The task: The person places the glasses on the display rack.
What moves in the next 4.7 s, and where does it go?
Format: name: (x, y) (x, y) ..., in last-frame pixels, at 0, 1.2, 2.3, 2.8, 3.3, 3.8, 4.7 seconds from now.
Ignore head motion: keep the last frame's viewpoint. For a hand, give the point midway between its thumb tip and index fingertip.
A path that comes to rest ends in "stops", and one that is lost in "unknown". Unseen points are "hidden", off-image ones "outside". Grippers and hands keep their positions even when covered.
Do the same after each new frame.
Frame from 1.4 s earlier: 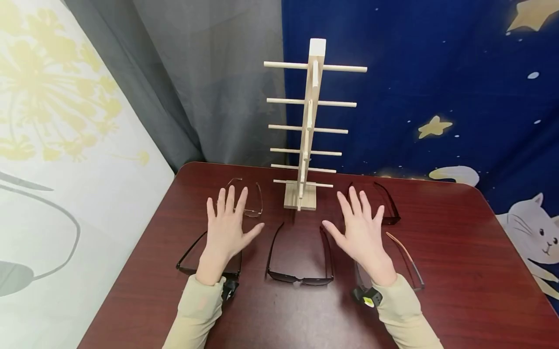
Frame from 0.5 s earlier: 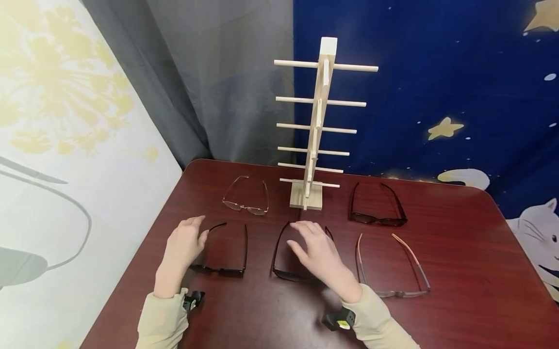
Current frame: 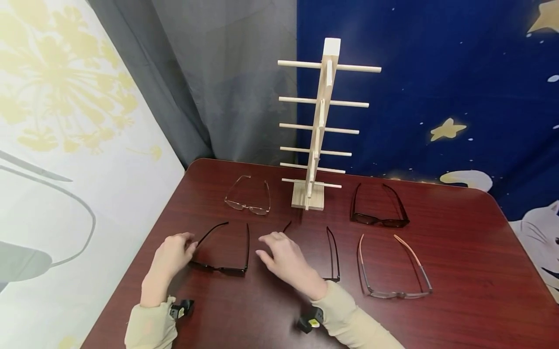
black sunglasses: (217, 269) (214, 271) (249, 252) (282, 242) (297, 229) (303, 208) (307, 205)
left hand: (189, 242) (188, 251) (220, 233) (250, 223) (268, 208) (272, 192) (277, 189)
right hand: (253, 247) (244, 260) (274, 239) (303, 230) (321, 217) (326, 197) (327, 194)

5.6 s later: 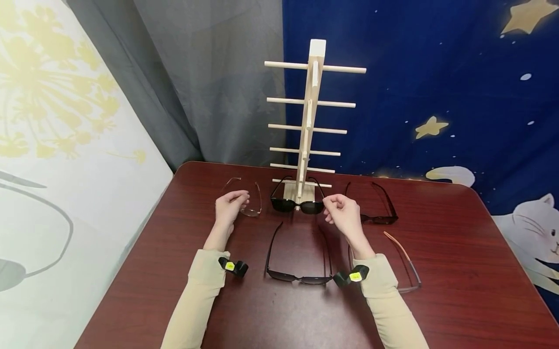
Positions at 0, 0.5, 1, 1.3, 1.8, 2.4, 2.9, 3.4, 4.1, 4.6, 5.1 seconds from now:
thin wire-frame glasses: (243, 210) (243, 210) (243, 210) (243, 210) (239, 209) (232, 214) (231, 214) (236, 213) (258, 217) (277, 217) (294, 211)
left hand: (242, 194) (219, 198) (203, 198) (207, 197) (212, 198) (207, 202) (202, 202) (205, 199) (224, 199) (243, 199) (260, 191)
right hand: (319, 201) (284, 215) (257, 218) (253, 215) (255, 214) (248, 215) (250, 213) (258, 212) (282, 214) (302, 218) (319, 211)

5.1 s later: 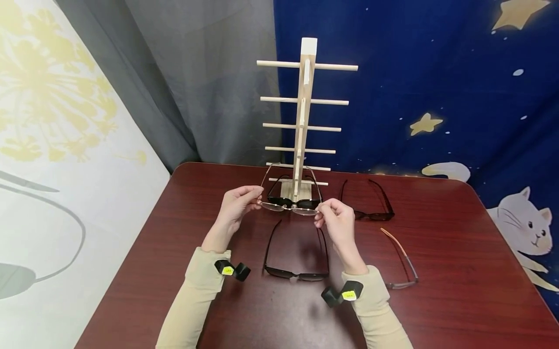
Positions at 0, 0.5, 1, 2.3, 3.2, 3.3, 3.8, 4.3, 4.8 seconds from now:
thin wire-frame glasses: (288, 208) (294, 196) (294, 190) stops
left hand: (256, 190) (261, 181) (264, 178) (264, 180) (259, 197) (259, 200) (256, 217) (258, 232) (262, 245)
right hand: (314, 209) (318, 195) (318, 189) (317, 191) (321, 202) (322, 207) (323, 227) (323, 244) (322, 251)

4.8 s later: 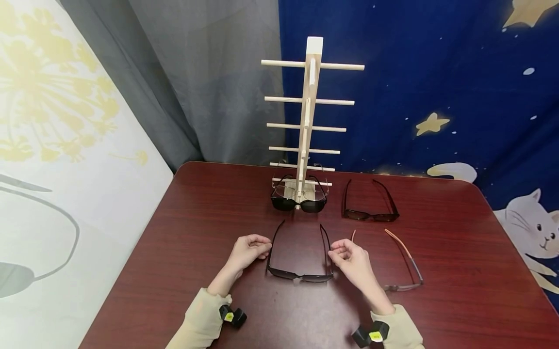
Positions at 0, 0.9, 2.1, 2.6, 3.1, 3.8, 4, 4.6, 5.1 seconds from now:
large black sunglasses: (299, 277) (299, 278) (299, 275) (299, 261) (299, 241) (301, 202) (301, 195) (301, 178) (301, 175)
left hand: (265, 246) (268, 250) (261, 243) (259, 228) (257, 210) (261, 173) (260, 166) (263, 152) (265, 150)
right hand: (326, 252) (325, 256) (330, 248) (332, 234) (333, 213) (335, 175) (333, 167) (330, 155) (329, 155)

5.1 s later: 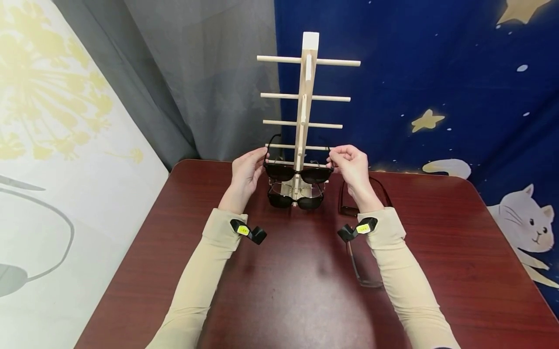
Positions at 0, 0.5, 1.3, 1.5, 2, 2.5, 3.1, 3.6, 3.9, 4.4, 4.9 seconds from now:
gray glasses with orange temples: (377, 284) (377, 284) (377, 284) (377, 284) (377, 284) (377, 284) (377, 284) (377, 284) (377, 284) (377, 284) (408, 288)
left hand: (261, 148) (261, 149) (261, 149) (259, 152) (257, 175) (270, 201) (293, 225) (316, 241) (333, 256) (349, 261) (353, 261)
right hand: (326, 152) (325, 152) (327, 152) (328, 154) (337, 170) (347, 193) (364, 217) (385, 232) (395, 237) (406, 246) (406, 252)

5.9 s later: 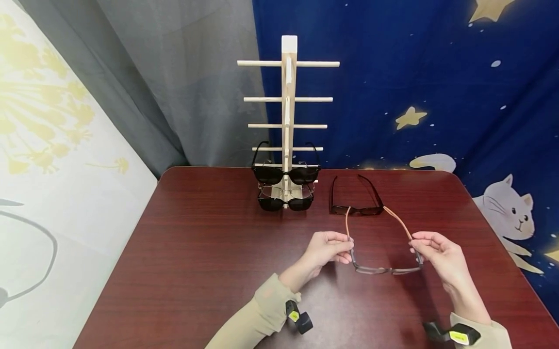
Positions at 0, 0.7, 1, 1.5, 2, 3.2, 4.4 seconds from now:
gray glasses with orange temples: (388, 270) (386, 245) (374, 232) (351, 212) (323, 192) (287, 150) (286, 150)
left hand: (350, 245) (342, 215) (330, 203) (306, 184) (275, 165) (246, 128) (243, 156)
right hand: (411, 241) (412, 212) (402, 197) (377, 176) (346, 155) (310, 127) (330, 144)

